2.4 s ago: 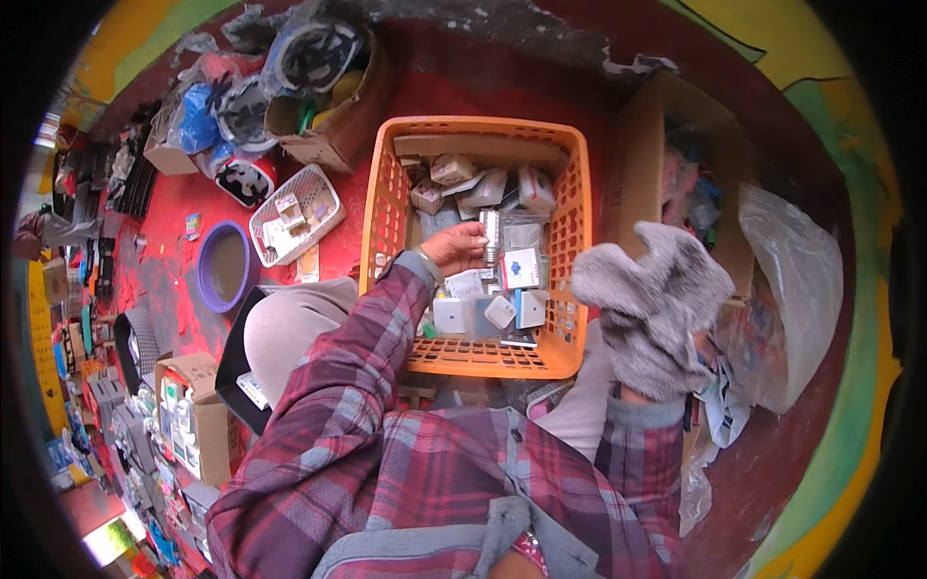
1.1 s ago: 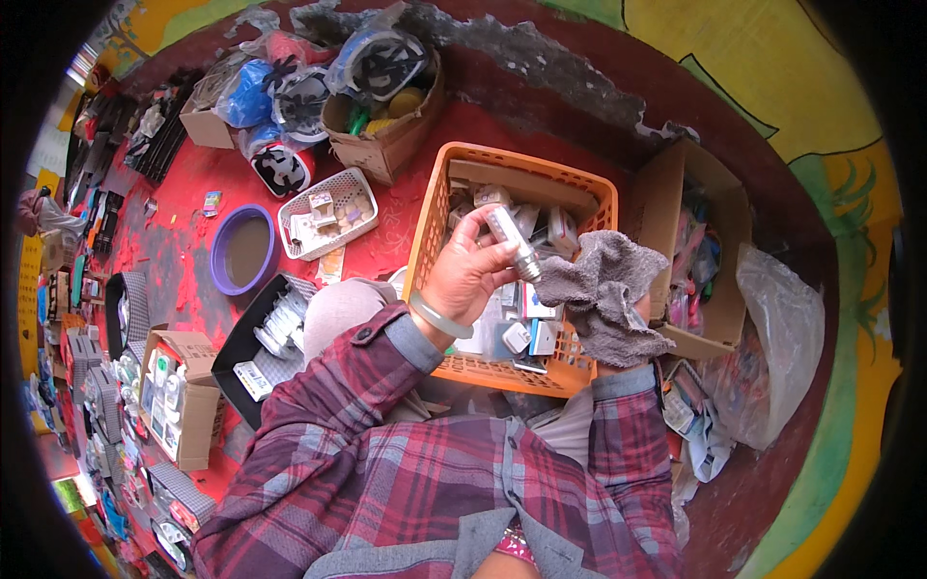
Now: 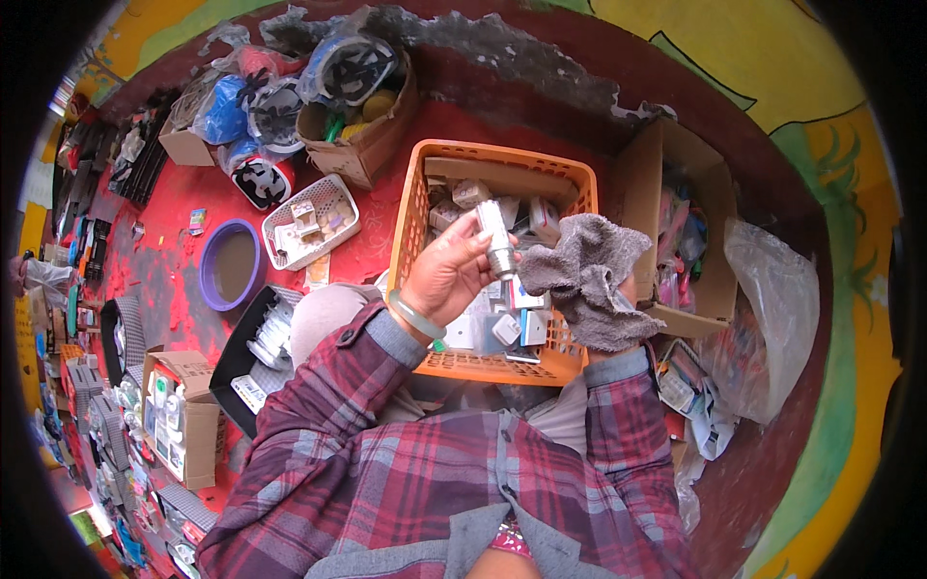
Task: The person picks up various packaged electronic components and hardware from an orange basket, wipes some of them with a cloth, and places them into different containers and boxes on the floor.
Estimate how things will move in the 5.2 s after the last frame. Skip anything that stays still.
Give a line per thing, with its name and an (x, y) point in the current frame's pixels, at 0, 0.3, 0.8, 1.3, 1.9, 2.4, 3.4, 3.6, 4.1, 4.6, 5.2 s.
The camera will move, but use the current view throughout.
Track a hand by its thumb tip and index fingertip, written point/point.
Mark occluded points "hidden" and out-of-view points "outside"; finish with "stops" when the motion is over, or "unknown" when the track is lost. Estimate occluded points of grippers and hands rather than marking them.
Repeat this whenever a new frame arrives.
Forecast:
gray cleaning cloth: (591, 278) (648, 278) (651, 290) (644, 291) (630, 283) (632, 293) (589, 328) (553, 310) (527, 351) (547, 323) (564, 330)
small white and silver cylindrical bulb: (495, 239) (463, 247) hidden hidden hidden hidden hidden hidden hidden hidden hidden
small white product box: (471, 194) (471, 194) (471, 194) (471, 194) (457, 215) (460, 248) (533, 230) (518, 239) (497, 280) (501, 275) (492, 275)
white and orange plug-in night light: hidden hidden hidden hidden hidden hidden (566, 246) (552, 249) (534, 269) (537, 282) (577, 246)
left hand: (485, 234)/(501, 214) (469, 251)/(467, 231) (447, 274)/(438, 255) (466, 215)/(443, 201) (463, 225)/(437, 219) (457, 255)/(441, 244) (505, 232)/(537, 212) (492, 232)/(519, 226) (471, 272)/(500, 251) (473, 269)/(500, 256) (453, 267)/(488, 243)
right hand: (615, 244)/(586, 222) (679, 257)/(663, 235) (682, 255)/(665, 241) (635, 266)/(647, 245) (647, 271)/(637, 252) (650, 264)/(640, 247) (584, 284)/(603, 235) (575, 278)/(580, 246) (535, 296)/(554, 255) (545, 300)/(549, 272) (599, 270)/(588, 243)

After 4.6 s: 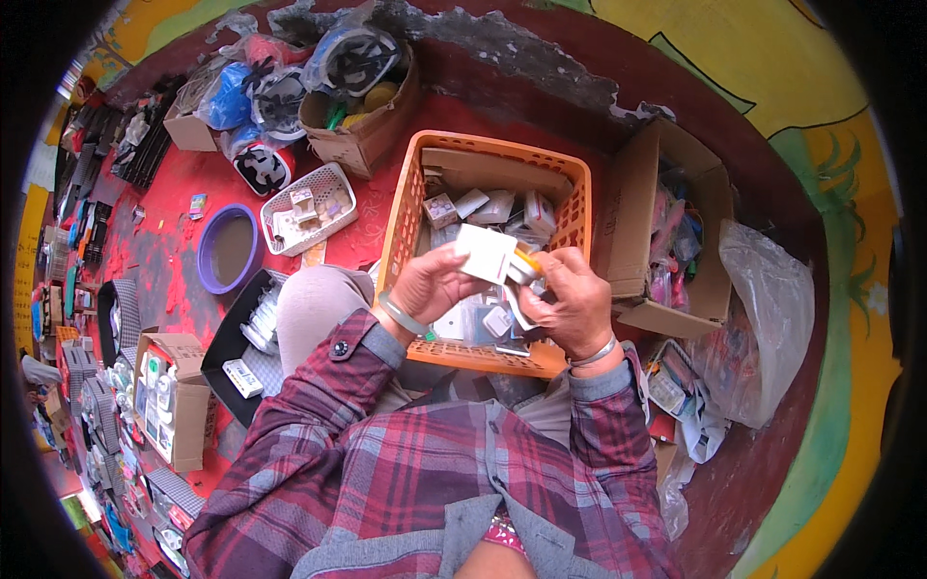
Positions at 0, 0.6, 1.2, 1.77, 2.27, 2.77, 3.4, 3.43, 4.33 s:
gray cleaning cloth: (533, 307) (550, 315) (547, 316) (547, 312) (536, 314) (531, 314) (534, 314) (534, 313) (545, 235)
small white product box: (487, 253) (478, 251) (473, 238) (440, 226) (360, 205) (367, 203) (318, 166) (308, 170) (309, 192)
white and orange plug-in night light: (524, 266) (566, 232) (544, 246) (550, 226) (532, 232) (527, 232) (528, 231) (528, 232) (473, 233)
left hand: (462, 252)/(490, 241) (443, 248)/(479, 228) (443, 233)/(473, 230) (427, 231)/(433, 227) (351, 214)/(366, 212) (347, 214)/(372, 209) (317, 178)/(348, 177) (329, 176)/(357, 176) (429, 205)/(478, 207)
right hand: (532, 284)/(537, 256) (587, 256)/(577, 231) (559, 271)/(563, 239) (570, 245)/(563, 231) (553, 244)/(544, 235) (547, 244)/(538, 237) (550, 243)/(541, 236) (549, 243)/(541, 236) (590, 212)/(580, 194)

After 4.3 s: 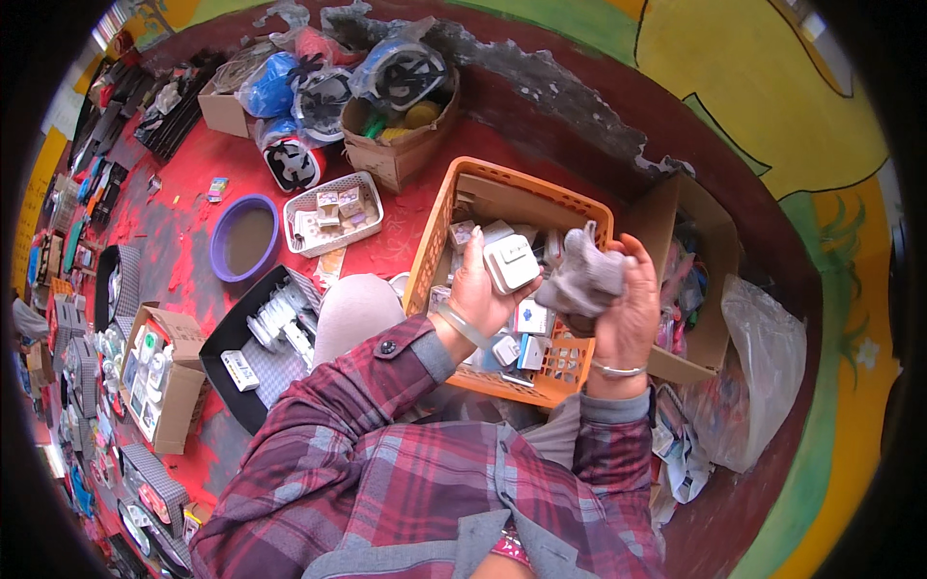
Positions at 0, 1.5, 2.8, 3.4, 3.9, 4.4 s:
gray cleaning cloth: (582, 275) (520, 231) (520, 284) (565, 279) (550, 272) (523, 253)
white and orange plug-in night light: (511, 263) (495, 222) (505, 265) (507, 263) (505, 271) (507, 245)
left hand: (474, 230)/(520, 240) (469, 204)/(519, 207) (514, 245)/(522, 271) (494, 215)/(529, 246) (493, 224)/(529, 258) (488, 217)/(519, 223)
right hand: (625, 259)/(618, 242) (493, 284)/(505, 243) (521, 298)/(521, 281) (560, 261)/(557, 251) (548, 277)/(547, 264) (526, 262)/(532, 250)

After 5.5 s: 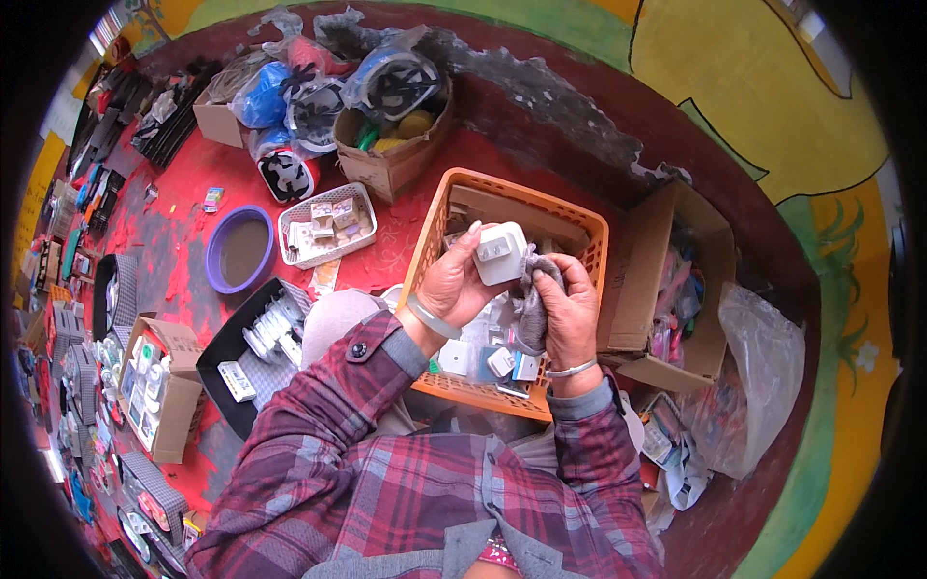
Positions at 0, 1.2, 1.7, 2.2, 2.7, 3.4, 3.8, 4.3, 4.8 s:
gray cleaning cloth: (537, 300) (557, 310) (566, 331) (541, 313) (561, 318) (535, 303) (546, 311) (557, 266) (521, 267)
white and orange plug-in night light: (500, 253) (526, 272) (522, 303) (509, 266) (519, 294) (507, 290) (510, 282) (517, 284) (527, 307)
left hand: (473, 222)/(508, 223) (514, 276)/(521, 244) (515, 310)/(526, 273) (503, 257)/(509, 248) (520, 303)/(522, 278) (517, 312)/(513, 252) (507, 281)/(509, 245) (501, 263)/(518, 260) (519, 296)/(523, 299)
right hand: (539, 274)/(542, 258) (558, 278)/(560, 266) (556, 303)/(554, 289) (541, 281)/(548, 270) (550, 293)/(553, 283) (524, 290)/(532, 275) (549, 279)/(541, 270) (589, 261)/(563, 240) (565, 265)/(545, 258)

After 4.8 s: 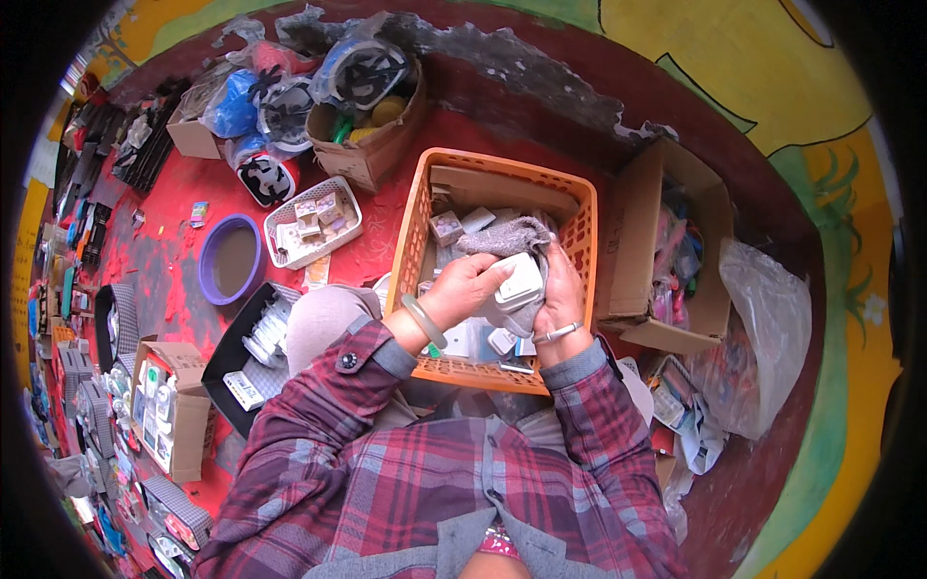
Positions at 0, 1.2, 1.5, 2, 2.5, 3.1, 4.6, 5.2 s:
gray cleaning cloth: (507, 240) (502, 234) (555, 251) (519, 238) (536, 321) (559, 322) (580, 315) (563, 325)
white and orange plug-in night light: (517, 281) (519, 279) (487, 237) (528, 252) (295, 244) (193, 428) (146, 352) (146, 352)
left hand: (508, 270)/(512, 273) (495, 255)/(535, 264) (452, 221)/(506, 235) (506, 257)/(537, 262) (259, 283)/(276, 258) (195, 424)/(193, 426) (157, 368)/(155, 373) (223, 356)/(222, 356)
right hand: (552, 234)/(531, 229) (548, 231)/(531, 225) (589, 225)/(565, 215) (539, 246)/(524, 223) (546, 279)/(530, 277) (554, 285)/(537, 291) (583, 283)/(579, 292) (590, 284)/(569, 283)

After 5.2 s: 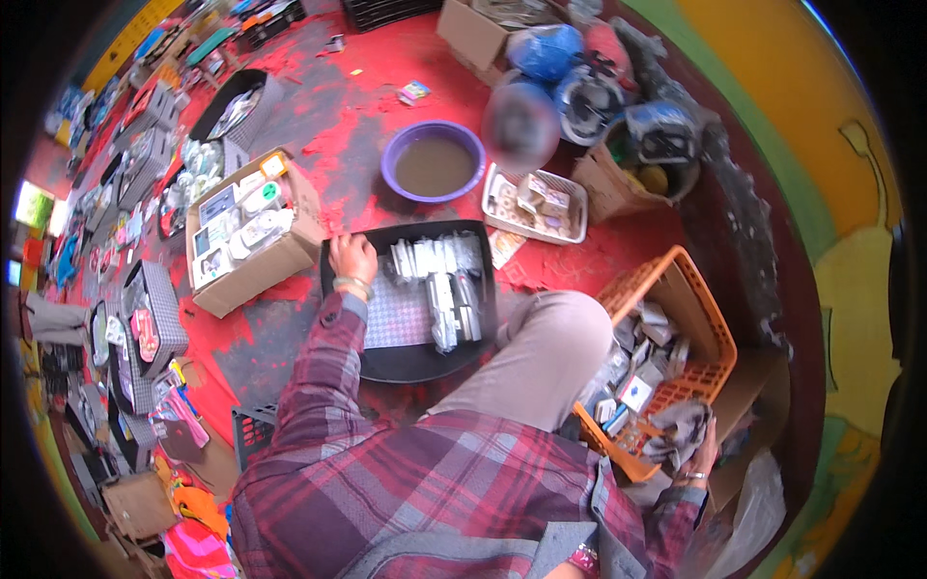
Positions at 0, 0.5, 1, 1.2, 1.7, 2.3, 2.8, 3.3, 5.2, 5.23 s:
gray cleaning cloth: (676, 431) (702, 433) (739, 442) (733, 460) (733, 466) (709, 478) (732, 451) (739, 438) (731, 378) (731, 380)
clear plastic bag with dark component: hidden hidden hidden (613, 322) (613, 322) (613, 322) (615, 330) (712, 362) (760, 390) (761, 388)
left hand: (367, 245)/(363, 243) (473, 265)/(470, 261) (705, 313)/(699, 306) (661, 321)/(654, 315) (594, 318)/(585, 317) (568, 313)/(565, 312) (594, 317)/(588, 315) (679, 325)/(688, 325) (727, 361)/(734, 361) (727, 354)/(735, 354)
right hand: (713, 417)/(699, 407) (733, 441)/(729, 422) (735, 431)/(755, 414) (725, 442)/(752, 439) (711, 446)/(751, 434) (674, 465)/(702, 452) (707, 439)/(741, 424) (761, 450)/(765, 425) (724, 363)/(729, 351) (727, 367)/(728, 353)

